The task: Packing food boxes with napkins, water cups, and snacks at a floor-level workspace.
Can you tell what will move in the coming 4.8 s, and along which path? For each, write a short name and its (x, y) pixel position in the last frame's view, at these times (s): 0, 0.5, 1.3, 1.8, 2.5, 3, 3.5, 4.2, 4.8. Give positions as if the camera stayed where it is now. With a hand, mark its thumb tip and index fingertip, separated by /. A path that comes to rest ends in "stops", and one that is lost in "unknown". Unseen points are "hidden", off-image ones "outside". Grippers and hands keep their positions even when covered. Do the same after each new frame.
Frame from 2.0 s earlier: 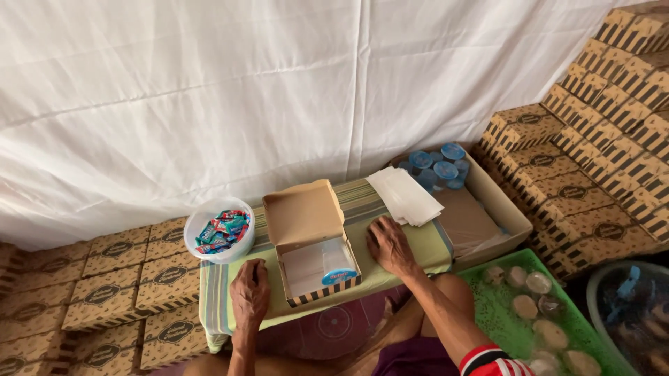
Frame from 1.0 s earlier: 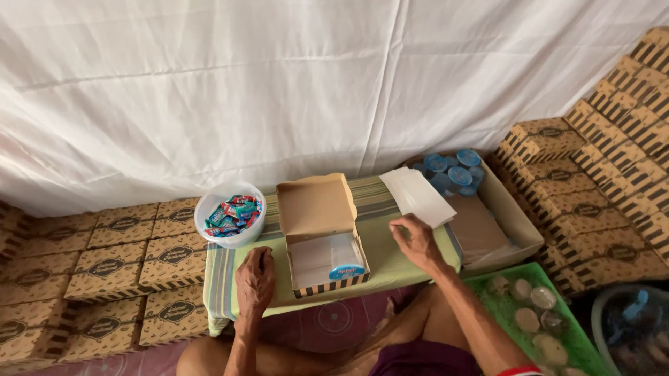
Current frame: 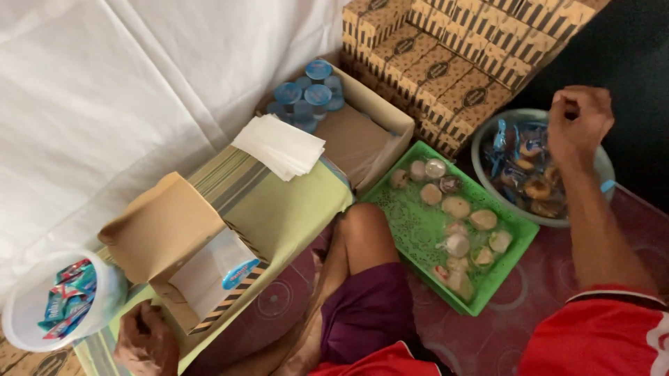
wrapped golden-brown bun: hidden hidden (558, 181) (550, 190) (503, 163) (270, 276) (222, 365) (170, 306) (177, 265)
left hand: (144, 309)/(146, 310) (145, 308)/(147, 309) (143, 310)/(146, 311) (144, 311)/(144, 309) (142, 316)/(142, 312) (134, 339)/(144, 321) outside/(227, 349) (148, 328)/(140, 311) (154, 274)/(155, 270)
right hand: (562, 98)/(559, 98) (548, 145)/(551, 145) (537, 199)/(567, 170) (533, 191)/(555, 189) (484, 153)/(515, 149) (291, 289)/(293, 263) outside/(218, 349) (193, 288)/(180, 256) (199, 253)/(192, 242)

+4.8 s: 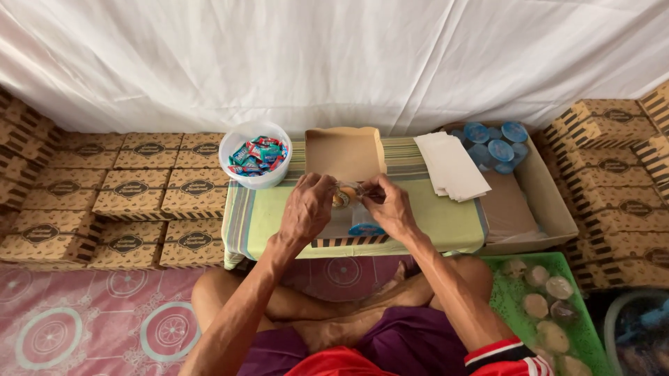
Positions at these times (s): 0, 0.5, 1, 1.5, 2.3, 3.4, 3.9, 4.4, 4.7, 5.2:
wrapped golden-brown bun: (344, 195) (337, 198) (334, 201) (336, 200) (330, 210) stops
left hand: (334, 189)/(336, 187) (321, 193)/(315, 199) (311, 196)/(309, 200) (329, 195)/(325, 195) (300, 198)/(297, 186) (309, 207)/(307, 200) (309, 199)/(308, 204) (312, 201)/(315, 204) (312, 200)/(314, 201) (318, 202)/(316, 206)
right hand: (360, 199)/(363, 188) (356, 190)/(353, 184) (351, 189)/(352, 184) (349, 189)/(352, 183) (341, 200)/(343, 190) (332, 212)/(332, 207) (345, 215)/(354, 217) (365, 208)/(365, 210) (442, 234)/(442, 231) (544, 334)/(552, 333)

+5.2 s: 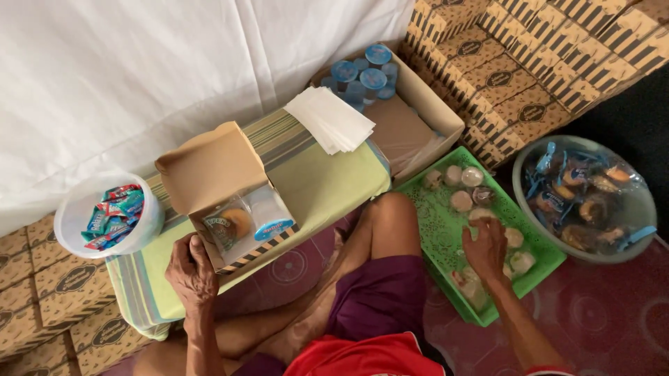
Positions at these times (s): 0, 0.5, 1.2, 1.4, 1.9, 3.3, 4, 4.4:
wrapped white and green cake: (475, 251) (476, 243) (436, 217) (389, 203) (366, 222) (225, 240) (231, 255) (229, 253)
right hand: (465, 228)/(471, 224) (450, 250)/(470, 238) (469, 195)/(437, 193) (418, 196)/(394, 179) (400, 201)/(359, 194) (225, 257)/(219, 222) (241, 258)/(238, 249) (239, 254)/(243, 248)

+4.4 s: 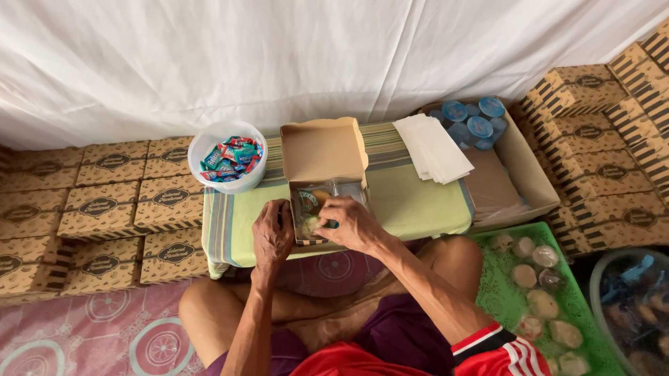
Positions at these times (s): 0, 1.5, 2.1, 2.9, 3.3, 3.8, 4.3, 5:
small teal candy packet: hidden hidden hidden hidden (246, 151) (237, 147) (257, 162) (326, 201)
left hand: (288, 203)/(289, 206) (288, 204)/(290, 206) (286, 205)/(289, 205) (233, 143)/(238, 149) (250, 158)/(242, 151) (240, 148)/(237, 144) (258, 168)/(255, 163) (330, 212)/(320, 209)
right hand: (318, 230)/(324, 226) (361, 193)/(362, 189) (366, 191)/(366, 194) (368, 194)/(373, 197) stops

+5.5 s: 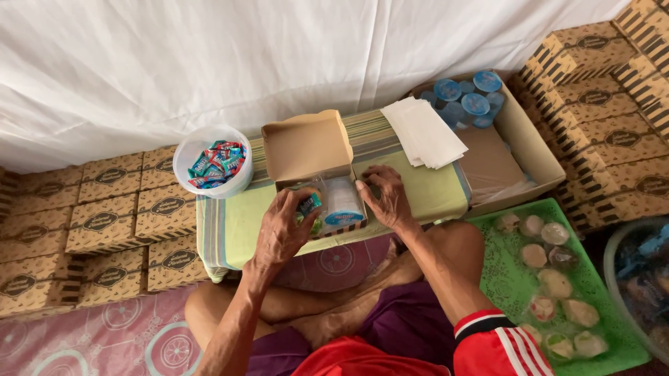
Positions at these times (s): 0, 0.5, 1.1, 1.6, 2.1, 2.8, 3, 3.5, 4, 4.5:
left hand: (322, 211)/(312, 194) (316, 211)/(312, 195) (315, 212)/(315, 195) (317, 210)/(314, 195) (317, 213)/(316, 196) (300, 198)/(304, 199) (278, 195)/(286, 195) (268, 190)/(259, 184) (268, 180)/(269, 175) (272, 180)/(277, 179)
right hand: (356, 184)/(363, 189) (355, 183)/(363, 188) (354, 183)/(363, 188) (354, 183)/(362, 188) (354, 182)/(362, 188) (354, 183)/(363, 188) (354, 184)/(362, 189) (355, 184)/(361, 187) (353, 184)/(359, 187) (355, 148)/(351, 153)

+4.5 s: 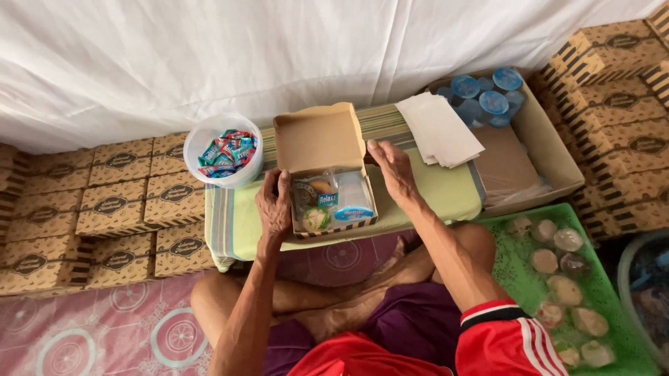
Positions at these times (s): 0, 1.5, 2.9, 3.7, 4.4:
patterned cardboard snack box: (328, 185) (331, 197) (326, 198) stops
left hand: (285, 171)/(290, 170) (291, 222)/(303, 200) (323, 182)/(313, 168) (320, 182)/(313, 167) (310, 236)/(286, 209)
right hand: (371, 143)/(366, 148) (387, 208)/(368, 182) (321, 170)/(327, 171) (322, 173)/(328, 172) (347, 173)/(354, 156)

